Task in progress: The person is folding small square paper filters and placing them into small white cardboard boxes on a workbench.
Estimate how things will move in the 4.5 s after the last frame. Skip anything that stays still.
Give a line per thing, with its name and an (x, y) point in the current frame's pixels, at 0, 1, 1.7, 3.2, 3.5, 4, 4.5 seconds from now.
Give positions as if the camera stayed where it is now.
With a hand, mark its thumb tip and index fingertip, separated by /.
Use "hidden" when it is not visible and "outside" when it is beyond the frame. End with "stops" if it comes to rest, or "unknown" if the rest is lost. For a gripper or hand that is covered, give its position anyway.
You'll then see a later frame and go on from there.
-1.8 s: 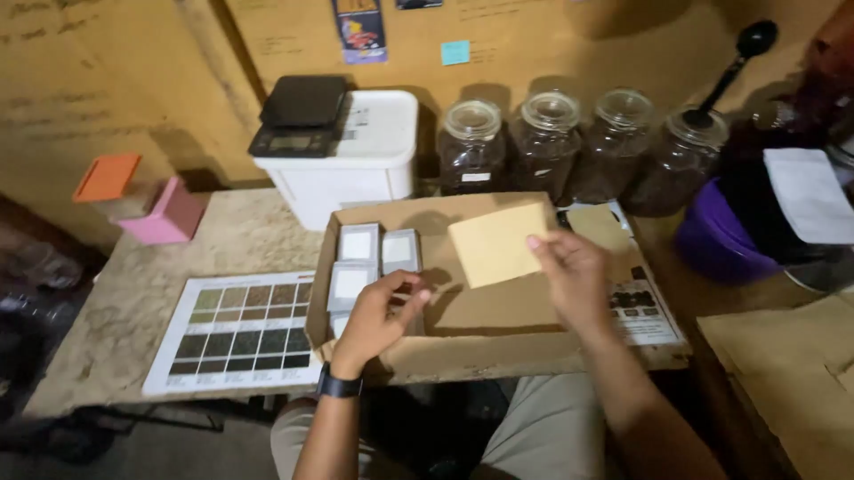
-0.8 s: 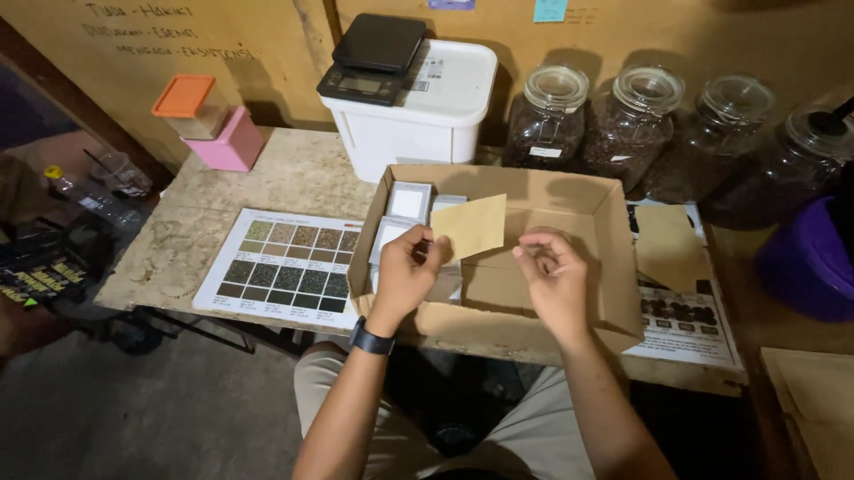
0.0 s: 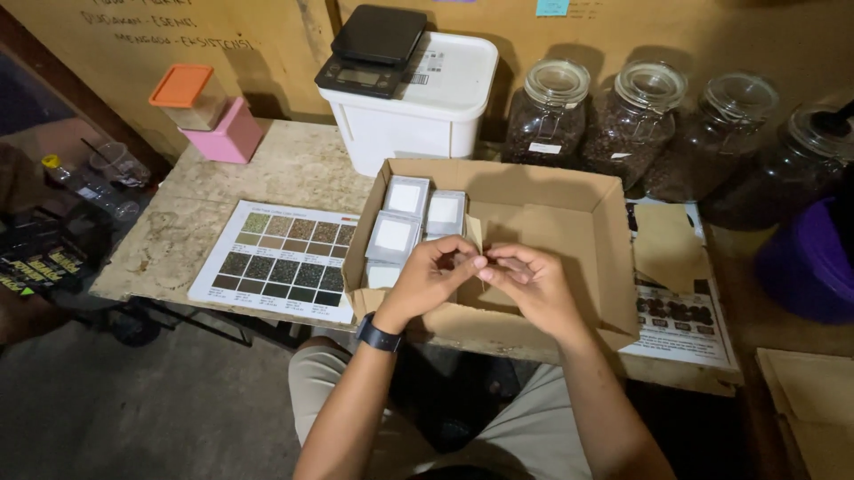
kraft paper pouch: (476, 240) (473, 250) (452, 242) (428, 232) (433, 225) (403, 215) (391, 222)
left hand: (485, 260)/(482, 263) (483, 268)/(479, 267) (483, 271)/(480, 272) (416, 209)/(423, 192) (412, 204)/(424, 184) (377, 187)/(382, 171) (356, 194)/(372, 191)
right hand: (486, 275)/(491, 258) (483, 270)/(485, 253) (498, 266)/(486, 264) (440, 280)/(434, 260) (435, 269)/(432, 244) (440, 247)/(421, 225) (461, 238)/(474, 244)

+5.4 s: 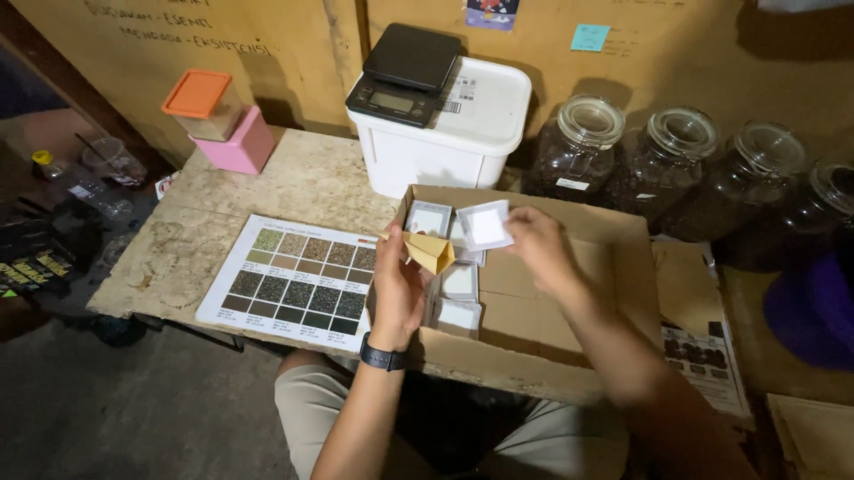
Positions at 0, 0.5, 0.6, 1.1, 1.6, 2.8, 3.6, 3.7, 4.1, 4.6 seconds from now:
kraft paper pouch: (427, 251) (426, 248) (424, 248) (418, 244) (426, 243) (443, 251) (437, 249) (438, 250) (442, 252) (478, 238)
white square filter bag: (484, 225) (501, 239) (493, 255) (472, 260) (475, 262) (472, 270) hidden hidden hidden hidden
left hand: (391, 229)/(397, 223) (386, 229)/(398, 238) (384, 230)/(398, 233) (382, 231)/(398, 224) (390, 231)/(403, 222) (408, 233)/(426, 227) (399, 233)/(423, 229) (403, 231)/(429, 227) (406, 235)/(433, 230) (464, 246)/(467, 242)
right hand: (503, 222)/(502, 217) (502, 258)/(517, 240) (494, 265)/(507, 253) (478, 265)/(493, 265) (481, 264)/(490, 266) (473, 262)/(466, 263) (461, 276)/(454, 260) (459, 278)/(452, 259) (466, 271)/(462, 269) (500, 231)/(517, 211)

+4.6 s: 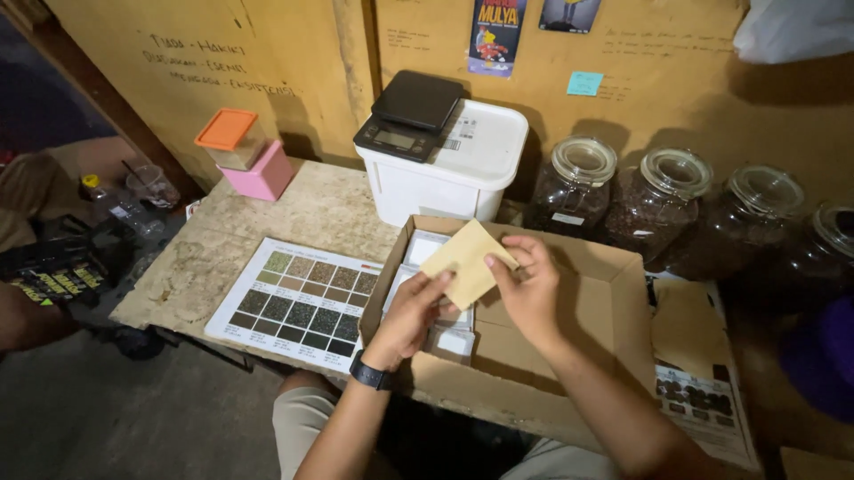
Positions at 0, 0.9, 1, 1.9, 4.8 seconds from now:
kraft paper pouch: (468, 264) (455, 297) (453, 301) (467, 291) outside
left hand: (454, 270)/(459, 267) (462, 285)/(456, 279) (457, 278)/(454, 277) (463, 292)/(461, 282) unknown
right hand: (491, 258)/(507, 240) (474, 280)/(483, 243) (474, 279)/(477, 259) (483, 261)/(485, 259) outside

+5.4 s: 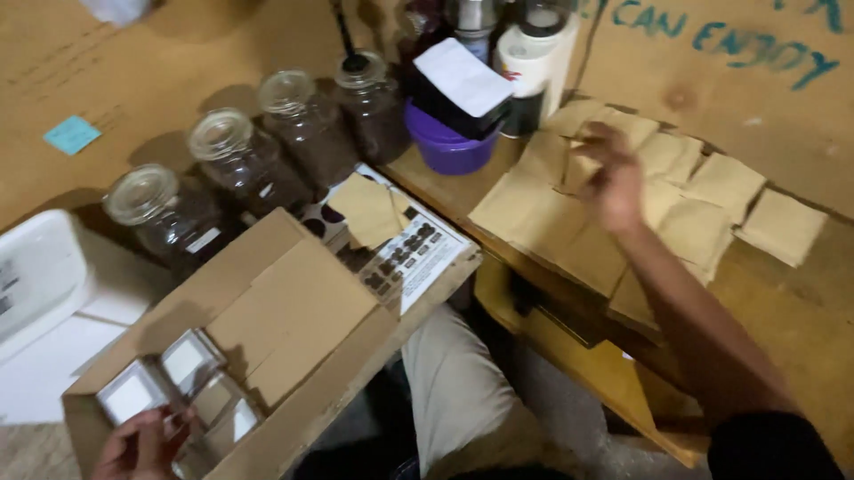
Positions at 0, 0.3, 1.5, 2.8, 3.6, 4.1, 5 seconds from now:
kraft paper pouch: (368, 209) (368, 209) (303, 213) (214, 370) (201, 390) (210, 387) (211, 397)
left hand: (149, 416)/(159, 419) (147, 411)/(152, 415) (158, 407)/(165, 404) (169, 408)/(177, 408) (151, 442)/(161, 453) outside outside
right hand: (593, 183)/(575, 152) (418, 217)/(399, 209) (325, 193)/(327, 179) (234, 352)/(219, 323) (235, 368)/(215, 361) (235, 375)/(211, 373) (234, 382)/(212, 379)

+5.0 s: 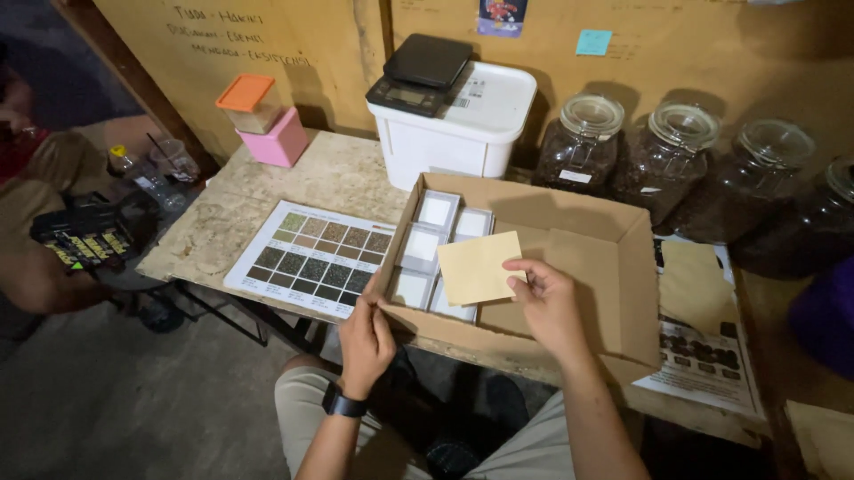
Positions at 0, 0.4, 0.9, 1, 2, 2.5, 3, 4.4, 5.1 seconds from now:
kraft paper pouch: (480, 268) (484, 263) (491, 248) (494, 244) (488, 276) (490, 279) (492, 285) (494, 297) (491, 262)
left hand: (374, 309)/(383, 307) (416, 281)/(405, 267) (457, 245)/(460, 248) (463, 244)/(464, 250) (500, 271)/(497, 270) (499, 275)/(497, 272) (500, 280)/(499, 275) (500, 291)/(501, 297) (499, 275)/(502, 287)
right hand: (510, 279)/(505, 262) (512, 273)/(509, 259) (516, 272)/(522, 249) (520, 260)/(533, 247) (497, 283)/(500, 263) (499, 282)/(499, 265) (503, 281)/(498, 269) (500, 299)/(496, 293) (505, 299)/(494, 288)

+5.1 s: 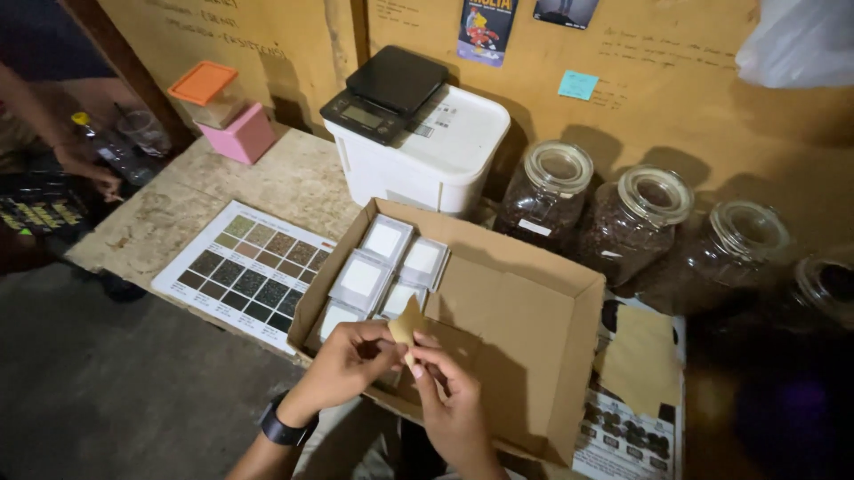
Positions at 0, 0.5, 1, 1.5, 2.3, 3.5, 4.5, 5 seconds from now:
kraft paper pouch: (407, 327) (403, 313) (393, 298) (394, 313) (430, 292) (440, 287) (409, 282) (361, 306)
left hand: (409, 347)/(410, 360) (397, 331)/(401, 340) (390, 342)/(390, 347) (390, 342)/(393, 343) (408, 336)/(411, 322) (397, 317)/(413, 308) (395, 323)/(395, 332) (342, 275)/(378, 248)
right hand: (416, 369)/(409, 353) (394, 362)/(402, 341) (393, 357)/(398, 345) (393, 355)/(396, 348) (437, 337)/(448, 320) (411, 334)/(416, 322) (393, 343)/(411, 303) (375, 344)/(370, 333)

